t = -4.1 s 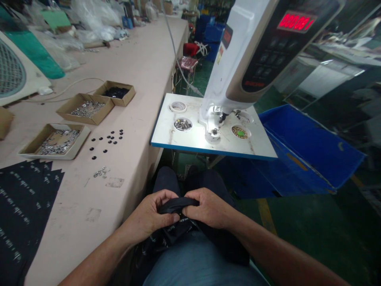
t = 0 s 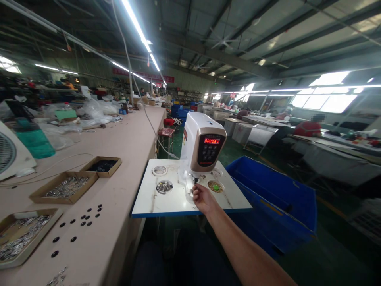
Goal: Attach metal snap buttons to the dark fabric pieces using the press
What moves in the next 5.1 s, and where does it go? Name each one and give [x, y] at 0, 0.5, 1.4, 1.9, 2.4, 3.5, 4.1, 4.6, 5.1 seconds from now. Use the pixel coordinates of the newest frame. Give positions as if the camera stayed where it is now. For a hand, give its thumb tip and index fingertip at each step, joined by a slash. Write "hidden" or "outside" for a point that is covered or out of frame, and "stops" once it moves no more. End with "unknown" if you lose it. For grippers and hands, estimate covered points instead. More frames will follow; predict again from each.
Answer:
dark printed fabric piece: hidden hidden [197, 264] [202, 248] [197, 226] [194, 214] stops
right hand: [195, 184]/[196, 185] [194, 184]/[195, 184] [198, 232]/[191, 228] [202, 213]/[199, 217] [198, 194]/[196, 192] [195, 185]/[194, 186] stops

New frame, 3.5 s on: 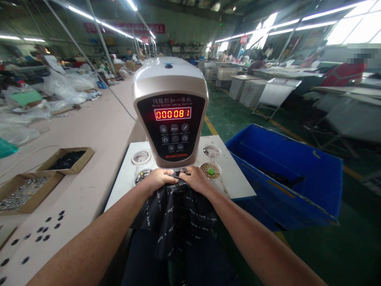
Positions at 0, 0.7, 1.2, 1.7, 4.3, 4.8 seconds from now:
black snap button cap: hidden hidden hidden hidden [48, 228] [52, 260]
right hand: [180, 174]/[179, 175] [180, 174]/[180, 174] [180, 174]/[179, 173] [180, 174]/[178, 174] [40, 235]/[43, 235] [39, 272]/[42, 272]

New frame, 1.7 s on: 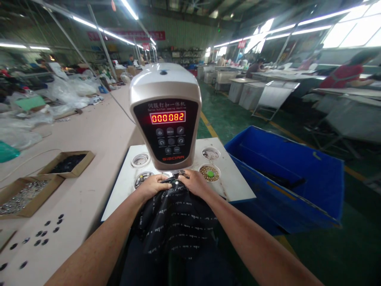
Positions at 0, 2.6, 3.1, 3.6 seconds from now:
black snap button cap: hidden [47, 231] [51, 264] [46, 280]
right hand: [180, 177]/[177, 177] [39, 239]/[42, 239] [37, 276]/[39, 277] unknown

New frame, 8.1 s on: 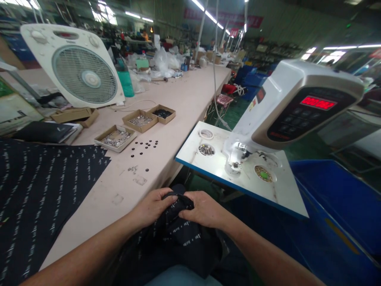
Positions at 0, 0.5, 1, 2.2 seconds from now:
dark printed fabric piece: [176, 234] [178, 234] [167, 236] [167, 236]
left hand: [180, 196]/[178, 203] [176, 196]/[175, 203] [171, 202]/[173, 206] [168, 201]/[175, 199]
right hand: [182, 214]/[186, 211] [178, 209]/[182, 210] [177, 210]/[179, 209] [173, 203]/[174, 206]

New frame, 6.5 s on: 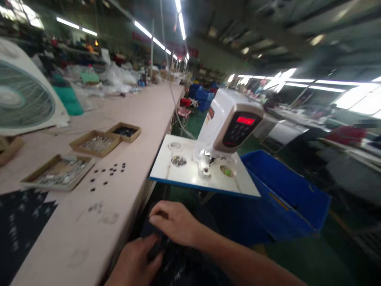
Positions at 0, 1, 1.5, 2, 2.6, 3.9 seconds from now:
right hand: [147, 223]/[147, 225] [187, 271]/[182, 273] [190, 278]/[184, 285] [191, 285]/[182, 278] [192, 278]/[182, 282] [178, 259]/[174, 253]

